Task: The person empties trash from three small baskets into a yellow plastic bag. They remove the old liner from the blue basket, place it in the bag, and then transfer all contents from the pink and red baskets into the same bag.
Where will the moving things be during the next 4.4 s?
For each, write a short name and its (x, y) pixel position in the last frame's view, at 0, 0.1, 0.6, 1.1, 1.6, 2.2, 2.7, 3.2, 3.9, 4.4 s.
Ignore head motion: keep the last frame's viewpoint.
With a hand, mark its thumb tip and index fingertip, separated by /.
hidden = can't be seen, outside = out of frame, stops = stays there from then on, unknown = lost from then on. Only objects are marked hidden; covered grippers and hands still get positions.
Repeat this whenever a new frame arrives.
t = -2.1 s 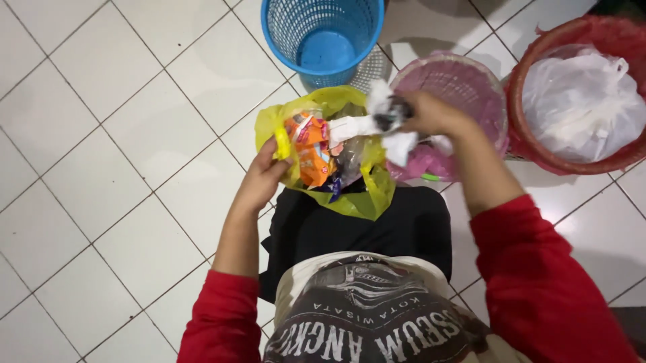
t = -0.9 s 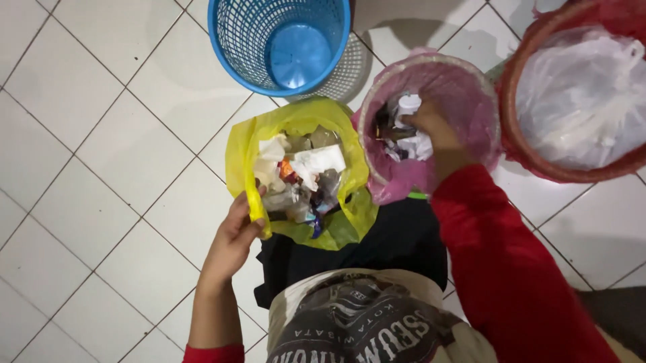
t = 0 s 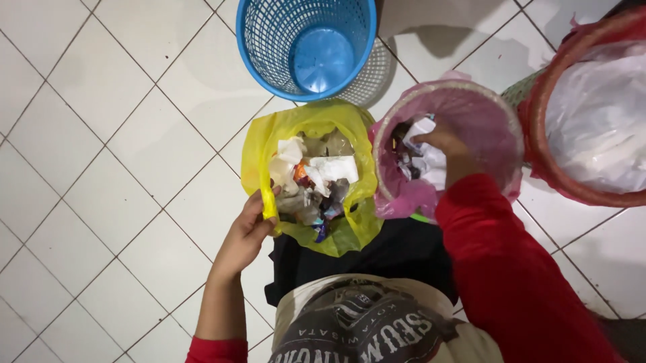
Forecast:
yellow plastic bag: (313, 176) (311, 182) (305, 180) (309, 180) (297, 180) (293, 177) (293, 175) (291, 170) stops
white container with crumpled paper: (424, 149) (426, 155) (429, 139) (348, 117) (266, 195) (279, 193) stops
crumpled paper and brown wrapper: hidden hidden hidden hidden (418, 149) (418, 149) (418, 149) (409, 139) (415, 160) (426, 166)
left hand: (273, 222)/(280, 193) (273, 221)/(279, 192) (265, 210)/(269, 178) (276, 184)/(272, 149) (241, 192)/(239, 161) (234, 191)/(235, 162) (242, 198)/(243, 170) (241, 204)/(242, 175) (255, 218)/(258, 190) (256, 212)/(260, 183)
right hand: (412, 140)/(425, 119) (416, 147)/(420, 128) (428, 131)/(437, 112) (360, 130)/(363, 86) (295, 198)/(278, 172) (364, 154)/(354, 120) (320, 164)/(322, 158) (407, 145)/(405, 127) (406, 183)/(410, 169) (416, 174)/(410, 150)

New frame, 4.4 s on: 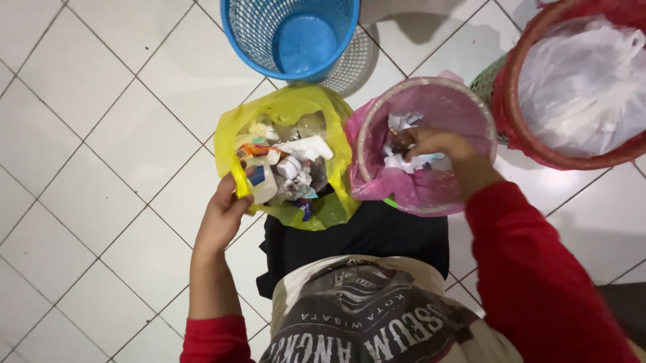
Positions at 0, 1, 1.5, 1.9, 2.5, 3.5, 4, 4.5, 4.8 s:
crumpled paper and brown wrapper: (414, 153) (319, 177) (316, 154) (316, 154) (316, 154) hidden hidden hidden hidden
crumpled white paper scraps: (404, 122) (404, 122) (398, 137) (402, 131) (403, 144) (297, 180) stops
small bottle with gold cap: hidden hidden hidden hidden hidden hidden (395, 128) (392, 140) (390, 148)
left hand: (250, 200)/(253, 171) (257, 182)/(254, 150) (247, 206)/(247, 174) (252, 207)/(253, 177) (255, 196)/(256, 165) (252, 195)/(252, 162) (253, 214)/(256, 184) stops
right hand: (405, 163)/(398, 141) (313, 156)/(314, 127) (398, 148)/(397, 111) (383, 151)/(399, 128) (402, 148)/(401, 137) (385, 114)/(384, 110) (390, 138)/(399, 119) (385, 155)/(394, 136) (389, 150)/(388, 142)

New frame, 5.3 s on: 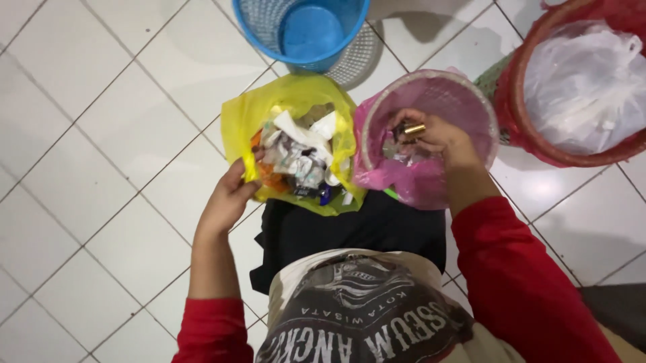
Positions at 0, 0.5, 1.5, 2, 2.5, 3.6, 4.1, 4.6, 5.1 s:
yellow plastic bag: (293, 144) (285, 149) (290, 149) (291, 148) (289, 157) (290, 145) (285, 147) (295, 146) (285, 158)
basket with pink liner: (427, 139) (427, 139) (427, 139) (427, 139) (427, 139) (427, 139) (427, 139) (427, 139) (412, 134)
small bottle with gold cap: (410, 131) (282, 163) (282, 163) (282, 163) (282, 163) hidden hidden hidden hidden
clear plastic cup with white paper: hidden hidden (387, 160) (389, 160) (403, 140) (289, 149) stops
left hand: (259, 184)/(262, 155) (256, 178)/(259, 149) (261, 205)/(266, 179) (259, 202)/(265, 177) (257, 190)/(260, 163) (249, 198)/(250, 171) (249, 200)/(251, 172) (251, 188)/(248, 168) (276, 173)/(261, 154)
right hand: (398, 136)/(392, 125) (313, 132)/(305, 114) (384, 178)/(381, 155) (388, 170)/(392, 154) (407, 141)/(398, 128) (406, 163)/(409, 159) (407, 135)/(407, 134) (389, 125)/(384, 117) (453, 86)/(463, 79)

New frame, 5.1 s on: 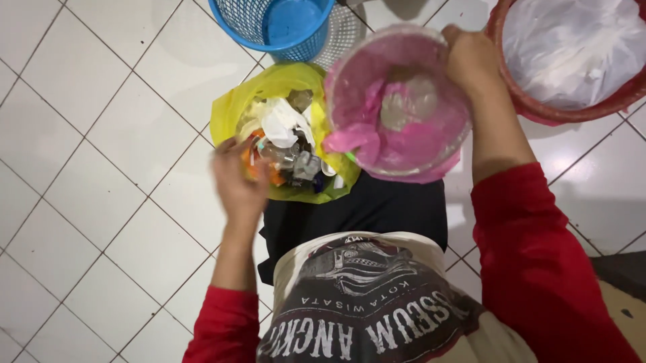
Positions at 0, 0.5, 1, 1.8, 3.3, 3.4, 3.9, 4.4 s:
yellow plastic bag: (283, 133) (283, 133) (283, 133) (283, 133) (285, 125) (282, 124) (299, 99) (358, 110)
basket with pink liner: (398, 103) (394, 86) (403, 47) (303, 22) outside stops
blue mesh basket: (275, 22) (275, 22) (275, 22) (172, 26) (138, 63) stops
basket with red liner: (567, 52) (567, 52) (567, 52) (567, 52) (513, 29) (487, 34) (474, 30) (474, 30)
left hand: (266, 157)/(249, 139) (333, 141)/(333, 132) (290, 113)/(293, 102) (190, 85)/(193, 86) (250, 159)/(248, 154) (242, 154)/(245, 149) (197, 72)/(206, 62) (270, 95)/(271, 101)
right hand: (440, 51)/(449, 42) (462, 23)/(477, 14) (479, 51)/(482, 48) (390, 16)/(389, 6) (447, 84)/(459, 70) (433, 80)/(435, 77) (391, 50)/(388, 54) (450, 101)/(442, 97)

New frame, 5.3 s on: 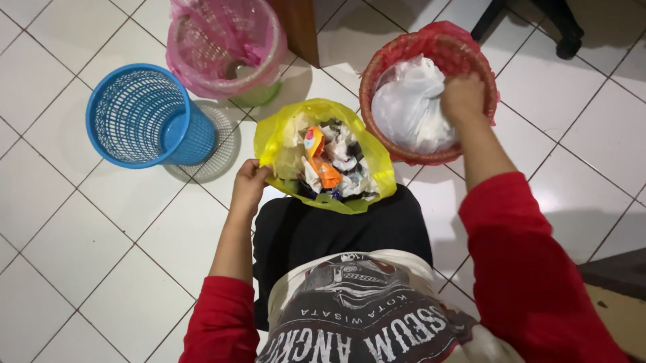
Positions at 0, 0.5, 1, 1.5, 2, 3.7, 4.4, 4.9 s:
tied white plastic bag: (414, 105) (421, 105) (353, 148) (306, 163) (306, 174) (335, 179) stops
black plastic bag: hidden hidden hidden (400, 137) (400, 137) (398, 116) (414, 117) (365, 124)
left hand: (269, 166)/(269, 166) (270, 162)/(275, 159) (263, 155)/(269, 149) (254, 148)/(255, 139) (258, 160)/(263, 151) (284, 171)/(288, 167) (280, 171)/(282, 166) (279, 167)/(277, 147)
right hand: (447, 89)/(448, 86) (480, 67)/(481, 57) (413, 66)/(409, 57) (341, 132)/(341, 120) (319, 182)/(316, 159) (400, 126)/(399, 117) (452, 123)/(456, 92) (416, 115)/(416, 98)

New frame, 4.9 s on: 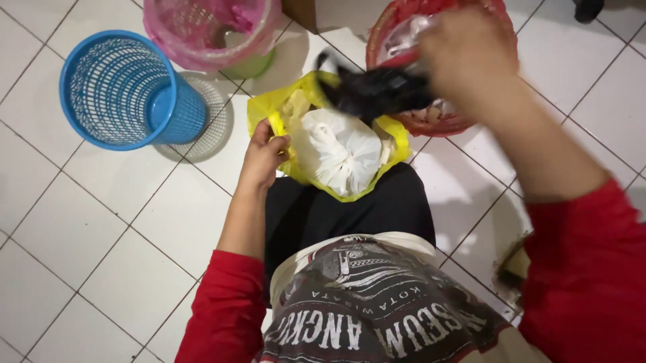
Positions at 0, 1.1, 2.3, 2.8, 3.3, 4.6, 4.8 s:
yellow plastic bag: (329, 137) (336, 123) (323, 137) (323, 147) (337, 131) (328, 130) (327, 134)
black plastic bag: (376, 91) (303, 117) stops
crumpled clear plastic with black scrap: (404, 36) (413, 69) (450, 41) (316, 110) hidden (307, 147) (307, 147)
clear plastic wrap with tissues: (459, 66) (459, 66) (459, 66) (459, 66) (459, 66) (434, 84) (441, 78)
left hand: (286, 139)/(283, 119) (285, 149)/(286, 134) (282, 142)/(282, 124) (277, 136)/(279, 121) (290, 145)/(295, 128) (280, 150)/(286, 135) (281, 151)/(285, 134)
right hand: (430, 77)/(431, 59) (405, 81)/(411, 38) (472, 41)/(474, 25) (336, 129)/(333, 97) (304, 162)/(302, 154) (457, 74)/(451, 55) (468, 75)/(467, 50)

